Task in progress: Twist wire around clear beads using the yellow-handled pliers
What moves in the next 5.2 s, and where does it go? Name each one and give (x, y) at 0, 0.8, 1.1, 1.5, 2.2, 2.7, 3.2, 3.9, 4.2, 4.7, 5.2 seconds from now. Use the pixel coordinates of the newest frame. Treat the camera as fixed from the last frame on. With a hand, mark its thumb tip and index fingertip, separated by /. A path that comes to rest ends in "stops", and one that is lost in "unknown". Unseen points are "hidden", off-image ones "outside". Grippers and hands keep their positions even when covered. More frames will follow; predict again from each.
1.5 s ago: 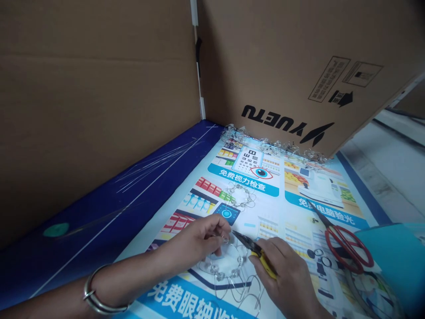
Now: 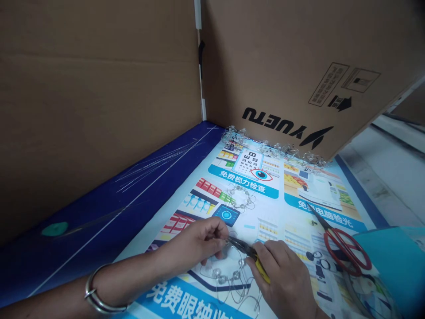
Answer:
yellow-handled pliers: (252, 253) (256, 252) (256, 252) (257, 253) (257, 254) (257, 255) (257, 254) (253, 252) (251, 249) (261, 252) (256, 261)
left hand: (226, 244)/(227, 242) (227, 244)/(228, 243) (229, 242)/(228, 245) (231, 244)/(231, 249) (231, 244)/(229, 248) (234, 244)/(231, 249) (233, 245)/(230, 250) (233, 241)/(227, 247) (230, 240)/(224, 246) (228, 235)/(223, 241) (228, 238)/(227, 245)
right hand: (252, 258)/(253, 247) (254, 258)/(254, 246) (254, 258)/(254, 246) (254, 258)/(254, 246) (254, 259)/(254, 247) (254, 260)/(255, 247) (253, 259)/(254, 247) (250, 257)/(248, 246) (247, 256)/(247, 244) (261, 261)/(262, 244) (260, 268)/(258, 252)

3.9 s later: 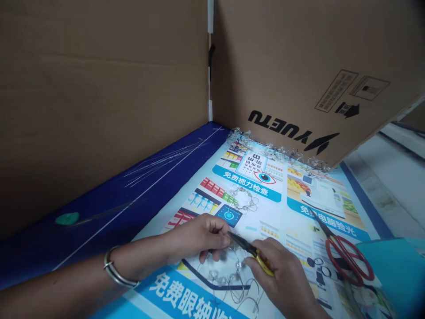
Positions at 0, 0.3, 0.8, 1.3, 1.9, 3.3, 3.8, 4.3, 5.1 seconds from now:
yellow-handled pliers: (255, 253) (253, 250) (263, 253) (257, 262) (256, 261) (257, 262) (262, 260) (269, 254) (270, 253)
wire loop with clear beads: (224, 265) (222, 265) (222, 261) (227, 267) (226, 268) (229, 267) (235, 268) (240, 261) (241, 262)
left hand: (236, 241)/(229, 247) (234, 240)/(227, 245) (231, 235)/(227, 240) (231, 238)/(230, 245) (231, 238)/(232, 246) (229, 240)/(231, 248) (234, 240)/(234, 251) (244, 239)/(243, 246) (243, 236)/(245, 249)
right hand: (251, 258)/(250, 247) (249, 257)/(249, 246) (263, 263)/(264, 246) (262, 270)/(260, 254) (261, 264)/(258, 251) (262, 268)/(260, 256) (266, 264)/(264, 253) (274, 259)/(272, 247) (279, 258)/(275, 249)

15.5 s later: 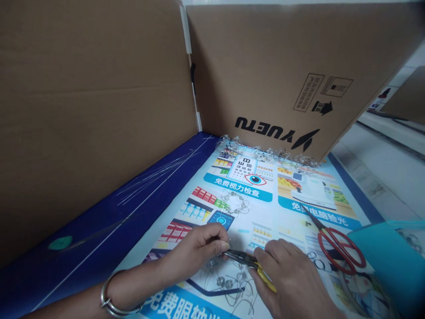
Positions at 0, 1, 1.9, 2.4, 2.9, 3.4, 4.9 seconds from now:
yellow-handled pliers: (254, 262) (254, 264) (253, 270) (254, 271) (253, 268) (253, 266) (259, 264)
wire loop with clear beads: (226, 269) (226, 272) (225, 277) (225, 279) (224, 273) stops
right hand: (258, 268)/(253, 259) (257, 272)/(253, 261) (257, 277)/(252, 269) (257, 280)/(253, 273) (256, 277)/(251, 264) (257, 276)/(252, 263) (261, 274)/(257, 263)

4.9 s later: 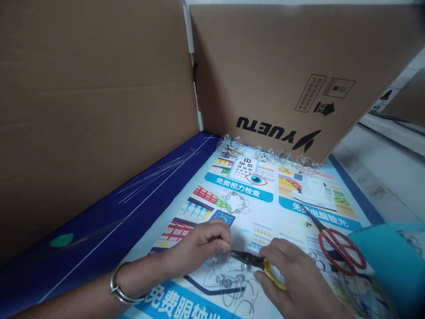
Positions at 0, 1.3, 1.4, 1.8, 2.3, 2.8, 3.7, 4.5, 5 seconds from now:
yellow-handled pliers: (260, 262) (258, 261) (258, 261) (258, 262) (257, 263) (257, 264) (254, 265) (256, 258) (230, 296)
wire loop with clear beads: (226, 269) (226, 269) (226, 269) (226, 270) (226, 271) (226, 270) (226, 273) (221, 263) (209, 247)
left hand: (230, 242)/(229, 253) (230, 243)/(228, 250) (231, 243)/(227, 250) (232, 243)/(228, 250) (232, 243)/(228, 251) (232, 244)/(228, 250) (232, 243)/(227, 252) (228, 234)/(225, 242) (217, 225)/(214, 228)
right hand: (262, 272)/(258, 261) (260, 270)/(254, 258) (260, 271)/(255, 259) (260, 271)/(256, 260) (260, 273)/(255, 260) (261, 273)/(254, 261) (260, 273)/(254, 266) (260, 265)/(258, 258) (237, 307)/(229, 283)

